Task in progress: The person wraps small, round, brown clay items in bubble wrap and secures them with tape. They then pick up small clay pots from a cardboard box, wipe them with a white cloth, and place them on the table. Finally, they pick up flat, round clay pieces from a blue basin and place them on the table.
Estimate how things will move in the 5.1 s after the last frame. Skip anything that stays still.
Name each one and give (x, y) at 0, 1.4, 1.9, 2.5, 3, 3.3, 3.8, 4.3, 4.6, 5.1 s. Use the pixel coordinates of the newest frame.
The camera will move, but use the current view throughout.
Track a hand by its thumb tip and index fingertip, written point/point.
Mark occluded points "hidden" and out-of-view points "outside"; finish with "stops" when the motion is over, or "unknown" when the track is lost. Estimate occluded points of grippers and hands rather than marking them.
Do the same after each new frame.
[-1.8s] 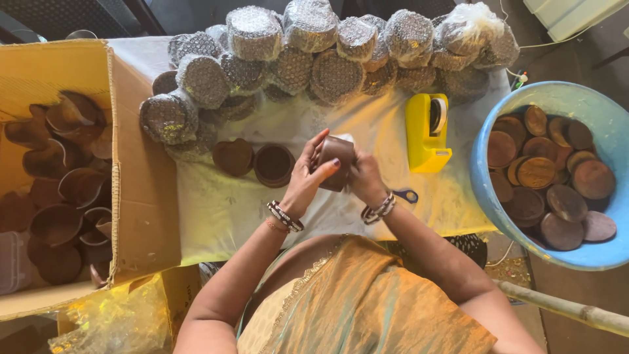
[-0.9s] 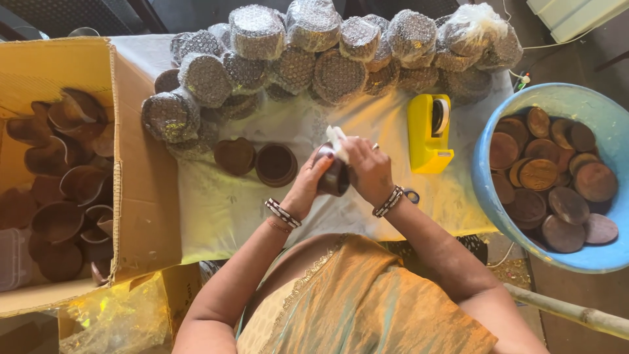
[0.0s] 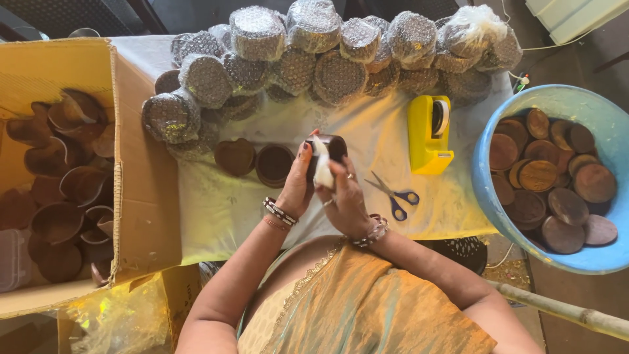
notched brown cylindrical holder: (327, 155) (324, 159) (326, 160) (327, 180) (330, 179) (332, 166) (321, 161) (323, 163) (330, 160) (326, 156)
white wiping cloth: (321, 165) (335, 176) (338, 175) (327, 154) (333, 157) (350, 145) (352, 148) (337, 176) (339, 172) (341, 165)
left hand: (304, 146)/(317, 131) (315, 149)/(319, 132) (321, 154)/(321, 132) (315, 153)/(332, 157) (319, 155)/(337, 158) (323, 157)/(330, 138) (319, 151)/(314, 133) (313, 147)/(318, 131) (316, 150)/(326, 134) (311, 150)/(314, 135)
right hand: (321, 185)/(329, 162) (320, 192)/(321, 172) (325, 178)/(321, 173) (340, 167)/(331, 148) (346, 164)/(339, 149) (354, 167)/(348, 145) (341, 157)/(343, 151) (321, 185)/(327, 169) (323, 188)/(334, 171) (330, 176)/(330, 163)

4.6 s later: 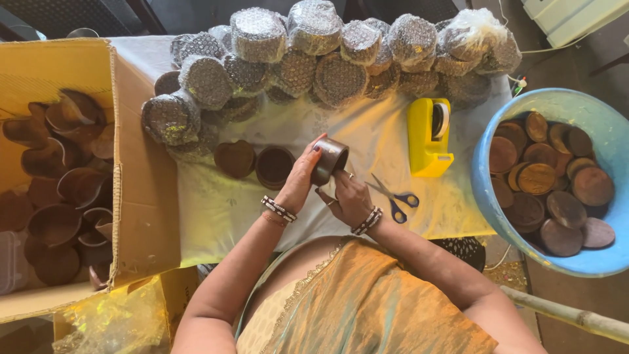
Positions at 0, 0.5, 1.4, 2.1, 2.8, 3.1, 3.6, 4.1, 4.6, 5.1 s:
notched brown cylindrical holder: (329, 160) (326, 157) (330, 172) (319, 157) (326, 166) (359, 172) (361, 174) (339, 186) (352, 198) (356, 178)
white wiping cloth: (338, 173) (340, 166) (343, 148) (324, 173) hidden hidden hidden hidden hidden hidden
round brown clay pot: (274, 167) (274, 167) (274, 167) (274, 167) (274, 167) (278, 166) (241, 183) (236, 185) stops
shallow notched brown clay pot: (235, 159) (235, 159) (235, 159) (235, 159) (235, 159) (235, 158) (195, 186) stops
left hand: (316, 150)/(325, 135) (311, 150)/(314, 136) (326, 156)/(336, 144) (297, 144)/(317, 145) (306, 150)/(319, 142) (288, 179)/(272, 162) (248, 206)/(232, 193) (325, 173)/(314, 161) (338, 173)/(354, 173) (348, 155)/(358, 143)
right hand: (323, 188)/(334, 171) (329, 176)/(329, 163) (346, 165)/(342, 150) (330, 186)/(321, 171) (324, 181)/(325, 166) (354, 190)/(354, 178) (356, 193)/(354, 174) (338, 193)/(338, 179) (363, 202)/(356, 192) (367, 195)/(360, 187)

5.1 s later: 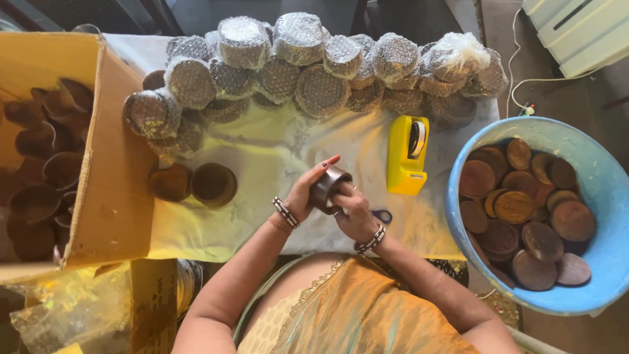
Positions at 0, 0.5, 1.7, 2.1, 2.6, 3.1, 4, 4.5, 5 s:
notched brown cylindrical holder: (330, 189) (318, 182) (305, 176) (308, 177) (305, 170) (314, 177) (315, 180) (313, 183) (313, 170)
white wiping cloth: hidden hidden (299, 184) (311, 177) (328, 168) (316, 177) (329, 149) (322, 148) (329, 180)
left hand: (323, 166)/(338, 155) (318, 163)/(327, 152) (298, 156)/(314, 152) (304, 160)/(315, 149) (292, 148)/(317, 146) (308, 154)/(329, 152) (307, 158)/(322, 151) (313, 164)/(324, 155) (306, 157)/(319, 148)
right hand: (340, 207)/(333, 198) (327, 194)/(319, 180) (309, 188)/(309, 176) (316, 191)/(312, 173) (329, 180)/(333, 166) (323, 188)/(317, 178) (330, 169)/(332, 158) (333, 170)/(331, 154) (334, 183)/(333, 172)

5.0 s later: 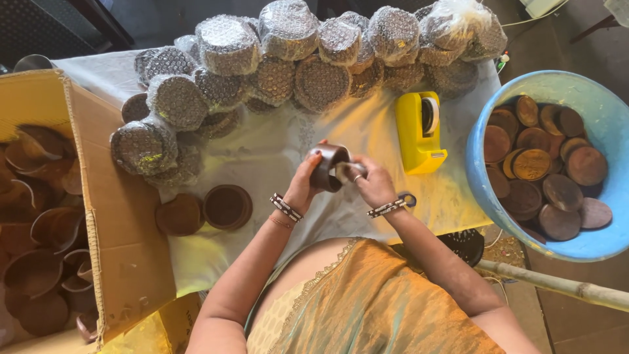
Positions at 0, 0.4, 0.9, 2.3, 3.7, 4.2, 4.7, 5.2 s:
notched brown cylindrical holder: (329, 167) (331, 166) (327, 167) (303, 177) (326, 167) stops
white wiping cloth: (345, 172) (363, 158) (369, 140) (338, 150) (401, 165) (409, 172) stops
blue-handled scissors: (406, 200) (406, 200) (406, 200) (406, 200) (406, 200) (378, 183) (417, 197) (417, 197)
left hand: (320, 156)/(329, 142) (317, 154)/(327, 139) (316, 154)/(327, 139) (295, 162)/(300, 160) (308, 147)/(329, 155) (303, 157)/(300, 146) (317, 216)/(311, 184) (315, 207)/(308, 181)
right hand: (351, 175)/(347, 163) (342, 180)/(335, 173) (335, 182)/(329, 174) (335, 172)/(330, 149) (409, 176)/(412, 170) (379, 195)/(370, 181) (360, 206)/(364, 180) (375, 218)/(375, 201)

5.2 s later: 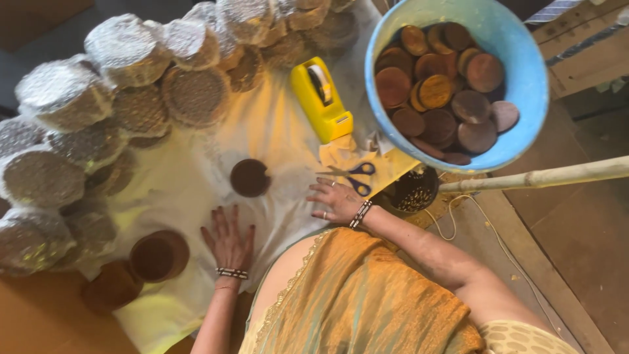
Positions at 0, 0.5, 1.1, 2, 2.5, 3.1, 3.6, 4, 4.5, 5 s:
left hand: (255, 228)/(237, 206) (253, 220)/(226, 207) (251, 214)/(226, 207) (250, 213)/(227, 207) (250, 214)/(226, 208) (248, 212)/(226, 207) stops
right hand: (315, 215)/(311, 198) (448, 66)/(454, 59) (410, 133)/(406, 112) (390, 109)/(390, 94) (457, 79)/(463, 69) (402, 90)/(404, 78) (469, 95)/(483, 69) (439, 80)/(451, 72) (416, 105)/(409, 94) (424, 40)/(431, 29)

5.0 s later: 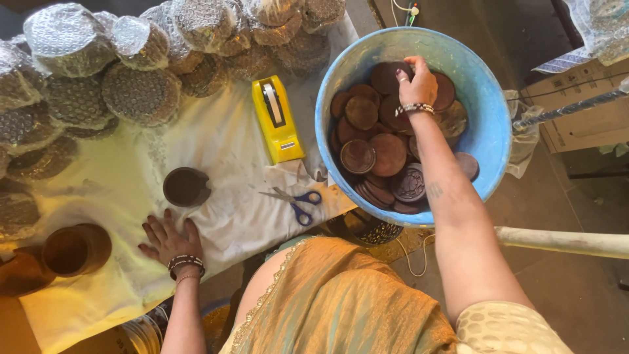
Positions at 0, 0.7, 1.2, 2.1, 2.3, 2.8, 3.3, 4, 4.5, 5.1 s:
flat dark brown clay disc: hidden (384, 80) (294, 127) (204, 204) (203, 204) (205, 204) (218, 210) (185, 210) (204, 192) hidden
flat dark brown clay disc: hidden hidden (295, 132) (229, 211) (229, 188) (207, 206) (233, 210) (206, 192) hidden hidden
left hand: (189, 221)/(167, 210) (188, 222)/(167, 211) (175, 209)/(179, 200) (187, 195)/(202, 182) (178, 195)/(198, 184) (193, 201)/(193, 193) (223, 204)/(219, 196) (174, 210)/(172, 202) (190, 201)/(181, 188) (202, 194)/(192, 178)
right hand: (398, 72)/(406, 62) (382, 89)/(392, 81) (296, 131)/(293, 117) (235, 202)/(236, 195) (241, 180)/(243, 172) (245, 201)/(247, 190) (242, 202)/(243, 195) (237, 187)/(241, 184) (272, 188)/(275, 187) (359, 167)/(356, 147)

